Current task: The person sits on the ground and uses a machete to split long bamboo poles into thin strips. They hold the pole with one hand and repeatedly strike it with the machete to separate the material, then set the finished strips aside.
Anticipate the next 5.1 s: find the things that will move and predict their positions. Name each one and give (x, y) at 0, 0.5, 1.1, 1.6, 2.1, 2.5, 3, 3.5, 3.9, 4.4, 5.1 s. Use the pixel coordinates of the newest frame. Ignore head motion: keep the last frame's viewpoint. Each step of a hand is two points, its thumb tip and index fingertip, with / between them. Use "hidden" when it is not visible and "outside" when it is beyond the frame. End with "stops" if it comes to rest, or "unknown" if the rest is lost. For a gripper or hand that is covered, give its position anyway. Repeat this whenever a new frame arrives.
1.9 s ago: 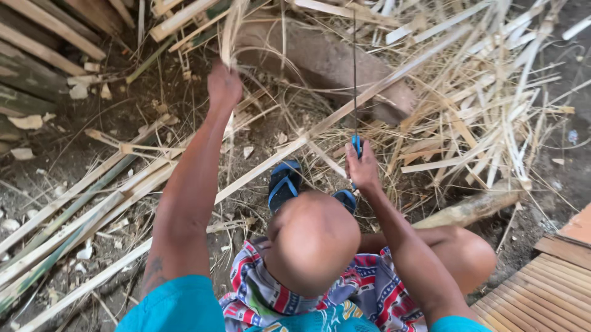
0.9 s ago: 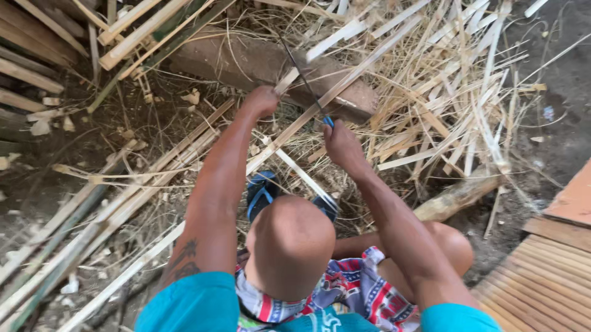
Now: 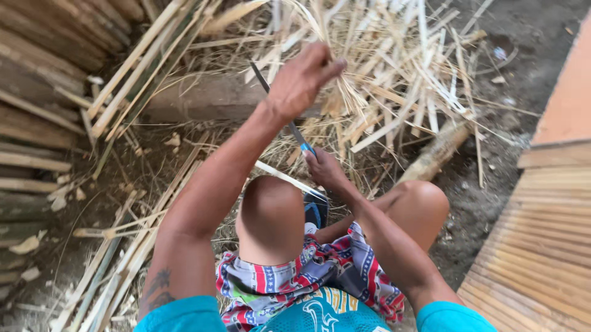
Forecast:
machete with blue handle: (288, 122) (331, 109) (304, 104) (314, 76) (231, 109) (229, 102) (274, 90) (279, 84) (265, 89) (274, 91) (246, 107)
long bamboo strip: (233, 162) (233, 162) (259, 169) (232, 144) (152, 166) (199, 162) (228, 163) (229, 133) (223, 153) (245, 127) (221, 130)
bunch of bamboo shavings: (332, 60) (303, 104) hidden hidden hidden hidden hidden hidden hidden hidden hidden
left hand: (326, 70)/(337, 67) (298, 112)/(301, 91) (244, 183)/(243, 173) (252, 116)/(246, 105) (167, 182)/(151, 169) (216, 150)/(213, 149) (215, 169)/(223, 175) (229, 123)/(216, 114) (224, 162)/(224, 175) (250, 124)/(247, 121) (223, 147)/(209, 134)
right hand: (306, 152)/(309, 163) (328, 144)/(333, 152) (315, 149)/(321, 155) (316, 128)/(325, 132) (253, 145)/(261, 144) (254, 145)/(265, 145) (285, 137)/(290, 140) (287, 136)/(295, 140) (278, 139)/(288, 143) (285, 142)/(297, 137) (275, 151)/(286, 144)

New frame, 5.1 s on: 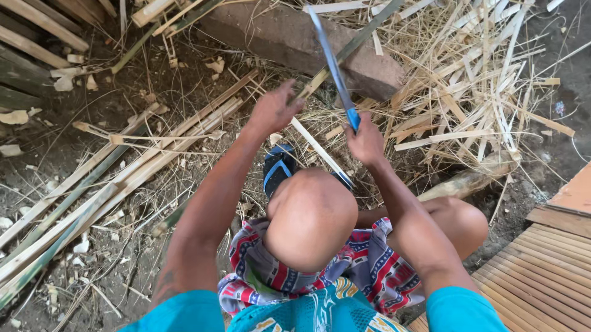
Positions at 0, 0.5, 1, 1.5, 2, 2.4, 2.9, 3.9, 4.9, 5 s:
machete with blue handle: (333, 69) (306, 76) (328, 65) (300, 86) (338, 61) (362, 60) (317, 75) (287, 102) (325, 78) (280, 118)
long bamboo strip: (312, 88) (309, 90) (309, 81) (315, 74) (316, 74) (309, 72) (331, 68) (329, 67) (322, 72) (318, 69)
left hand: (300, 106)/(288, 86) (263, 135)/(262, 124) (241, 145)/(245, 122) (261, 128)/(253, 131) (253, 136)/(251, 135) (239, 143)/(236, 140) (269, 128)/(263, 142) (266, 132)/(258, 130) (267, 128)/(263, 144) (268, 124)/(265, 141)
right hand: (346, 126)/(358, 123) (327, 127)/(337, 122) (348, 117)/(354, 114) (327, 130)/(338, 134) (358, 110)/(369, 116) (375, 101)/(381, 115) (339, 120)/(349, 124) (329, 137)/(341, 134) (351, 123)/(361, 128) (329, 138)/(339, 137)

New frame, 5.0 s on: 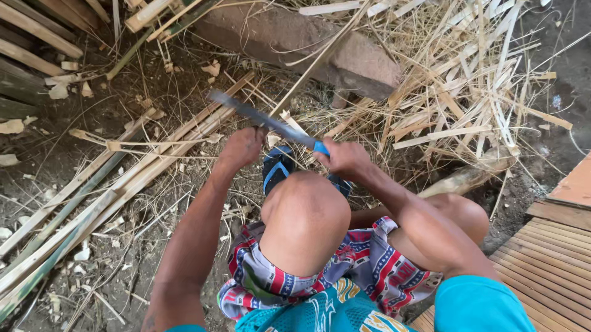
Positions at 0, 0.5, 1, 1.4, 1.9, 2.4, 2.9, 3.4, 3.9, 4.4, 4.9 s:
machete with blue handle: (272, 124) (351, 51) (294, 97) (343, 55) (291, 95) (296, 93) (327, 77) (310, 84) (345, 60) (336, 64) (305, 87)
long bamboo strip: (309, 72) (296, 81) (306, 71) (288, 90) (277, 103) (273, 115) (270, 118) (267, 120) (261, 125) (259, 131) (254, 132)
left hand: (260, 130)/(259, 147) (247, 142)/(242, 141) (261, 128)/(260, 126) (272, 115)/(268, 118) (255, 137)/(250, 139) (258, 139)/(252, 140) (248, 144)/(239, 150) (257, 139)/(249, 144) (250, 141)/(244, 143) stops
right hand: (323, 142)/(334, 140) (366, 99)/(376, 107) (347, 115)/(359, 121) (359, 98)/(368, 113) (340, 120)/(349, 119) (323, 136)/(336, 135) (356, 116)/(371, 120) (343, 127)/(355, 126) (360, 109)/(372, 109) (356, 112)/(365, 115) (352, 121)/(364, 116)

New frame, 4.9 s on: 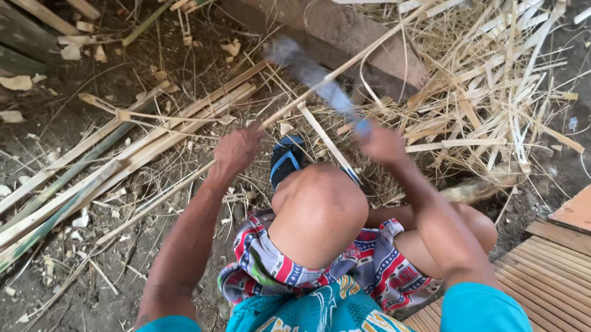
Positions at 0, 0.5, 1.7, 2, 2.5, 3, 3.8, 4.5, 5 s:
machete with blue handle: (321, 85) (320, 87) (359, 63) (313, 89) (337, 79) (330, 90) (333, 85) (426, 55) (342, 85)
long bamboo strip: (266, 124) (275, 122) (273, 124) (273, 121) (264, 134) (265, 132) (273, 128) (265, 136) (274, 130)
left hand: (262, 135)/(256, 131) (258, 135)/(260, 127) (295, 114)/(297, 92) (291, 111)/(282, 110) (279, 127)/(274, 135) (267, 133)/(260, 139) (277, 136)/(267, 130) (268, 140)/(261, 137) (285, 131)/(278, 135)
right hand: (365, 124)/(376, 120) (341, 138)/(346, 138) (370, 113)/(378, 117) (364, 124)/(374, 129) (353, 132)/(362, 133) (374, 129)/(387, 123) (359, 139)/(371, 142) (409, 101)/(417, 110) (362, 126)/(370, 131)

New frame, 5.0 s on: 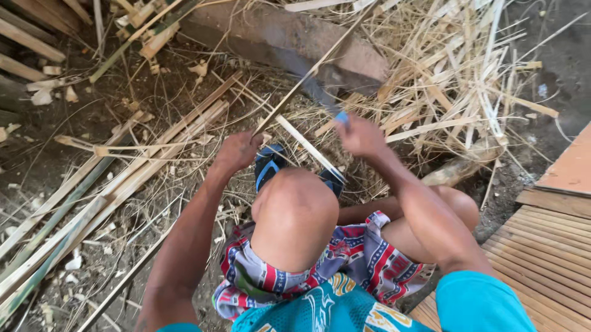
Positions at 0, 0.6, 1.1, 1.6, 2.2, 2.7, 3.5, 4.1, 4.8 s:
machete with blue handle: (312, 85) (335, 63) (350, 60) (359, 55) (271, 125) (279, 100) (304, 101) (285, 86) (368, 52)
long bamboo strip: (251, 137) (254, 120) (262, 131) (244, 138) (244, 137) (246, 141) (238, 145) (249, 134) (258, 124)
left hand: (262, 137)/(257, 141) (285, 102)/(279, 94) (284, 122)/(275, 109) (250, 141)/(242, 133) (231, 148)/(228, 140) (250, 140)/(251, 146) (239, 147)/(237, 156) (251, 137)/(244, 136) (284, 102)/(273, 96)
right hand: (337, 123)/(346, 126) (349, 108)/(355, 110) (366, 101)/(375, 112) (360, 104)/(367, 106) (333, 132)/(340, 132) (323, 136)/(334, 132) (349, 132)/(359, 127) (318, 134)/(327, 133) (376, 96)/(382, 108)

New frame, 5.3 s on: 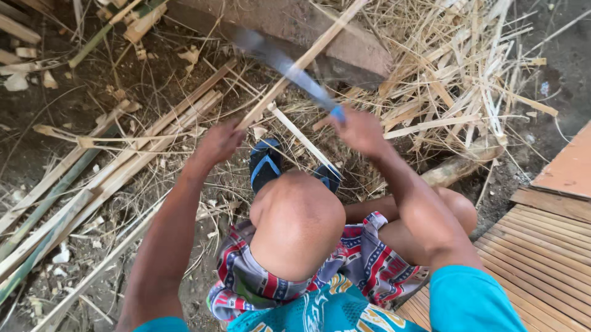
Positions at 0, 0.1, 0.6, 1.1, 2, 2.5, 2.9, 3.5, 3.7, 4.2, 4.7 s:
machete with blue handle: (294, 74) (319, 58) (296, 68) (305, 63) (408, 31) (288, 76) (272, 97) (273, 87) (262, 119) (358, 46) (323, 57)
long bamboo strip: (238, 129) (237, 141) (250, 130) (232, 145) (239, 152) (233, 137) (236, 137) (241, 131) (247, 136) (226, 149) (244, 112)
left hand: (248, 131)/(246, 123) (243, 141)/(240, 133) (270, 115)/(267, 125) (238, 141)/(231, 135) (246, 153)/(237, 145) (237, 135)/(228, 138) (241, 141)/(230, 141) (256, 126)/(250, 132) (256, 132)/(250, 140) (235, 148)/(233, 146) (273, 90)/(268, 97)
right hand: (335, 114)/(346, 116) (344, 103)/(357, 107) (325, 120)/(335, 118) (330, 115)/(343, 114) (400, 74)/(407, 87) (306, 135)/(322, 130) (319, 132)/(331, 129) (312, 132)/(323, 131) (313, 133)/(325, 129) (365, 86)/(375, 95) (340, 100)/(352, 106)

